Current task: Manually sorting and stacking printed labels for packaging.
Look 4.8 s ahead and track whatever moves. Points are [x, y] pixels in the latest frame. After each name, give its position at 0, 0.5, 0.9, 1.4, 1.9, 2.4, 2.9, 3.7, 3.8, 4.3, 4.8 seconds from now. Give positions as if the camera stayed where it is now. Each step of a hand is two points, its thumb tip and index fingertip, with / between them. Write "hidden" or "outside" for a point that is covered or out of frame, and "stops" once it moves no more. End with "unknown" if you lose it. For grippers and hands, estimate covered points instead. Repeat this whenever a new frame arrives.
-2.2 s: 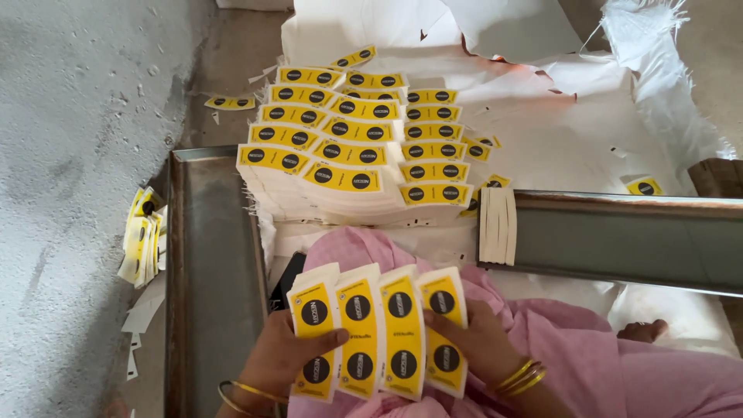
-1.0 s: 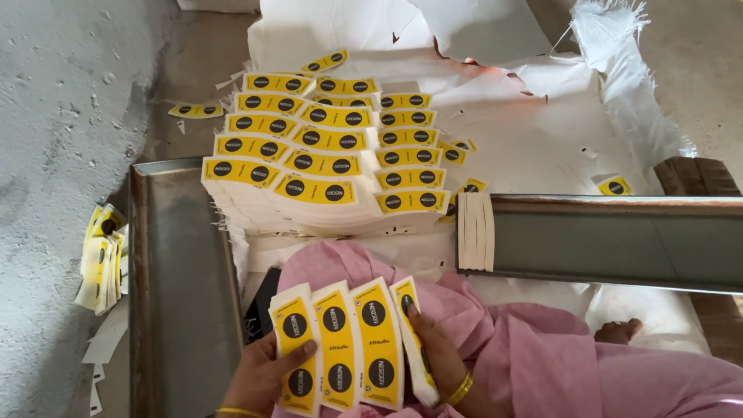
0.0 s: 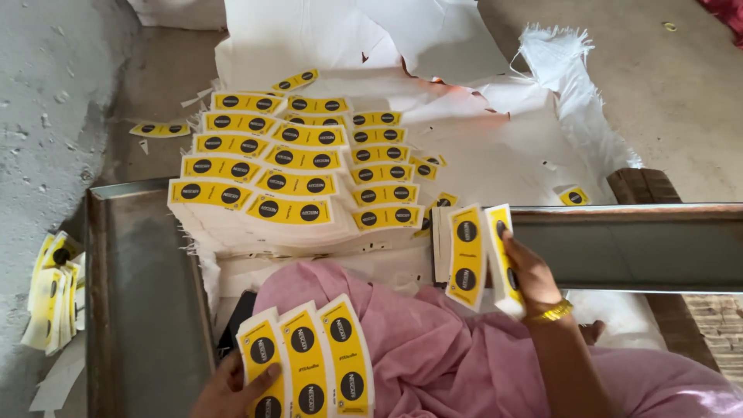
bundle of yellow Nescafe labels: [485, 259] [451, 311] [450, 302] [495, 252] [469, 244] [470, 233] [469, 239] [470, 240] [470, 240] hidden hidden
bundle of yellow Nescafe labels: [305, 366] [296, 335] [296, 335] [296, 335] [296, 335] [296, 335] [296, 335] [296, 335] [296, 335] [296, 335] [314, 350]
left hand: [274, 364]/[265, 347] [406, 304]/[398, 276] [430, 278]/[420, 279] [439, 281]/[416, 235] [478, 279]/[471, 252] [494, 266]/[470, 217] [481, 270]/[471, 215] [464, 280]/[477, 227] [466, 282]/[476, 227] [435, 244]/[415, 188] [257, 357]/[256, 352]
right hand: [506, 234]/[486, 241] [475, 274]/[450, 274] [481, 257]/[464, 267] [496, 239]/[507, 243] [470, 221]/[470, 218] [480, 226]/[479, 208] [478, 234]/[477, 207] [471, 233]/[469, 210] [470, 235]/[469, 210] [476, 236]/[482, 210] [411, 312]/[401, 317]

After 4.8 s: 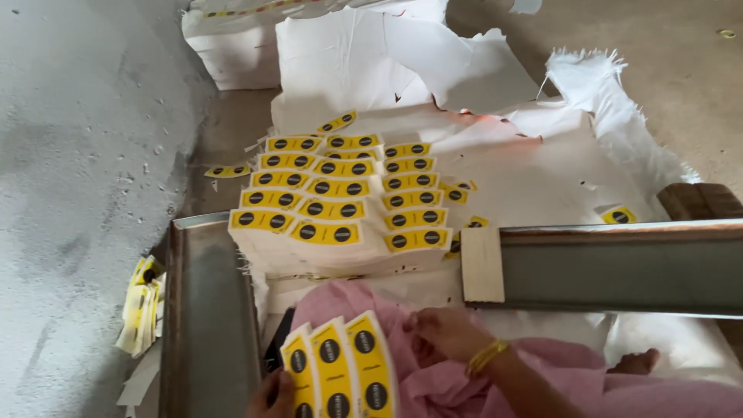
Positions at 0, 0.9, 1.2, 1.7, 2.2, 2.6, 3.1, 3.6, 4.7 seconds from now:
bundle of yellow Nescafe labels: [334, 372] [428, 316] [402, 349] [411, 345] [440, 334] [452, 328] [428, 330] [398, 355] [329, 373]
left hand: [282, 376]/[282, 372] [408, 353]/[398, 321] [388, 367]/[386, 317] [385, 354]/[380, 327] [442, 295]/[425, 286] [445, 294]/[441, 285] [407, 301]/[419, 298] [368, 368]/[359, 322] outside/[267, 367]
right hand: [414, 332]/[407, 337] [436, 335]/[438, 340] [441, 336]/[434, 339] [476, 316]/[464, 332] [470, 311]/[449, 308] [484, 308]/[469, 304] [472, 305]/[460, 304] [400, 377]/[406, 326] [335, 392]/[317, 349]

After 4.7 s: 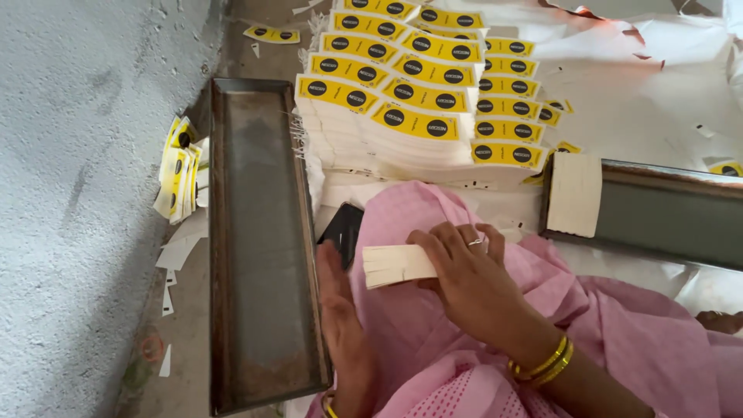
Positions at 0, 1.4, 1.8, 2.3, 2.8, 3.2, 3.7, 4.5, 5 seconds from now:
bundle of yellow Nescafe labels: [416, 264] [437, 277] [409, 266] [409, 265] [482, 199] [616, 213] [608, 208] hidden hidden
left hand: [349, 295]/[345, 248] [418, 249]/[405, 212] [292, 262]/[313, 232] [350, 265]/[349, 230] [398, 216]/[386, 159] [585, 197]/[588, 168] [629, 255]/[625, 195] [510, 129]/[496, 100] [470, 121]/[455, 79]
right hand: [422, 281]/[414, 236] [433, 295]/[425, 233] [426, 284]/[424, 236] [425, 286]/[427, 239] [499, 229]/[516, 197] [608, 204]/[639, 208] [610, 194]/[618, 178] [631, 204]/[635, 190] [611, 195]/[616, 184]

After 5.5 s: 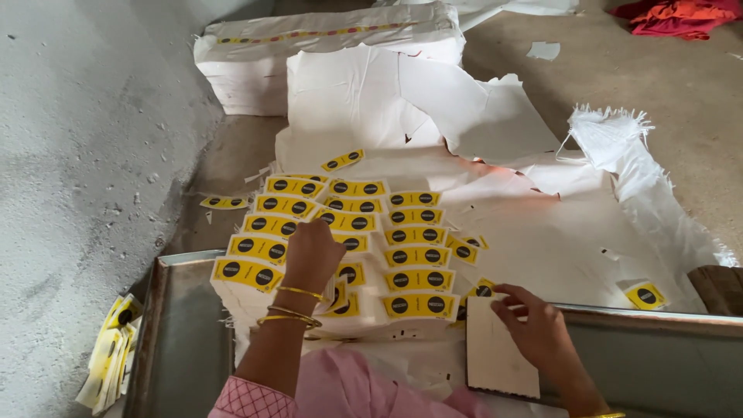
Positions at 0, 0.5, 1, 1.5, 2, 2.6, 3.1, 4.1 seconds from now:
bundle of yellow Nescafe labels: [333, 284] [335, 282] [319, 274] [304, 261] [309, 265] [327, 271] [300, 270] [513, 200]
left hand: [339, 247]/[326, 243] [307, 235]/[309, 221] [302, 232]/[307, 213] [300, 233]/[311, 212] [298, 232]/[305, 210] [299, 235]/[305, 212] [295, 235]/[304, 213] [306, 235]/[308, 210]
right hand: [489, 304]/[492, 289] [363, 278]/[352, 273] [346, 250]/[352, 256] [312, 255]/[332, 251] [328, 252]/[343, 254] [354, 248]/[370, 258] [315, 230]/[345, 227] [538, 192]/[533, 199]

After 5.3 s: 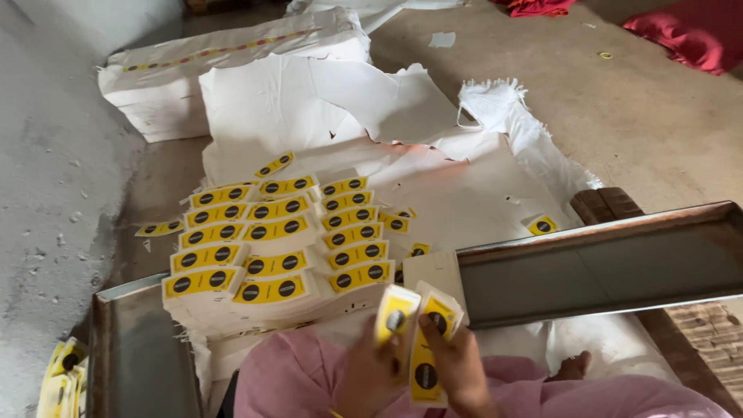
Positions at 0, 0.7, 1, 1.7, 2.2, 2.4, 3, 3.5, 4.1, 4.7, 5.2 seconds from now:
bundle of yellow Nescafe labels: [418, 340] [424, 327] [286, 391] outside outside outside [398, 291] [468, 294] [477, 301] hidden hidden
bundle of yellow Nescafe labels: [273, 278] [273, 278] [273, 278] [273, 278] [273, 278] [273, 278] [273, 278] [273, 278] [273, 278] [270, 294] [278, 291]
left hand: [392, 336]/[387, 318] [421, 354]/[404, 305] outside/[269, 371] outside outside outside/[191, 416] [245, 385]/[237, 351] [428, 323]/[419, 295] [497, 344]/[475, 288] [307, 295]/[283, 272] [286, 292]/[287, 280]
right hand: [430, 317]/[423, 324] [436, 322]/[409, 321] [347, 387]/[364, 324] outside/[238, 407] outside/[231, 408] outside/[231, 407] [382, 287]/[416, 288] [462, 275]/[470, 272] [472, 285]/[471, 272] [463, 281]/[467, 259] [296, 255]/[295, 272]

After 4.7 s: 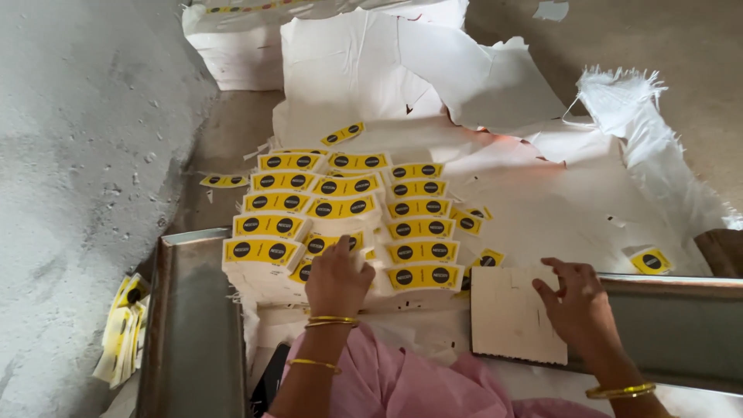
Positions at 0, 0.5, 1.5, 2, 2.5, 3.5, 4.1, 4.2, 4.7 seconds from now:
bundle of yellow Nescafe labels: [329, 255] [336, 255] [330, 254] [330, 253] [333, 254] [328, 260] [343, 254] [343, 253] [358, 253]
left hand: [368, 265]/[347, 237] [348, 258]/[349, 246] [312, 222]/[330, 202] [313, 224]/[327, 201] [310, 213]/[316, 190] [308, 218]/[319, 193] [308, 219]/[318, 194] [306, 219]/[318, 194] [304, 213]/[310, 187]
right hand: [535, 283]/[543, 261] [361, 223]/[355, 239] [336, 238]/[370, 231] [348, 217]/[375, 217] [333, 242]/[351, 245] [337, 240]/[343, 246] [362, 224]/[376, 233] [357, 220]/[372, 233] [382, 222]/[386, 225]

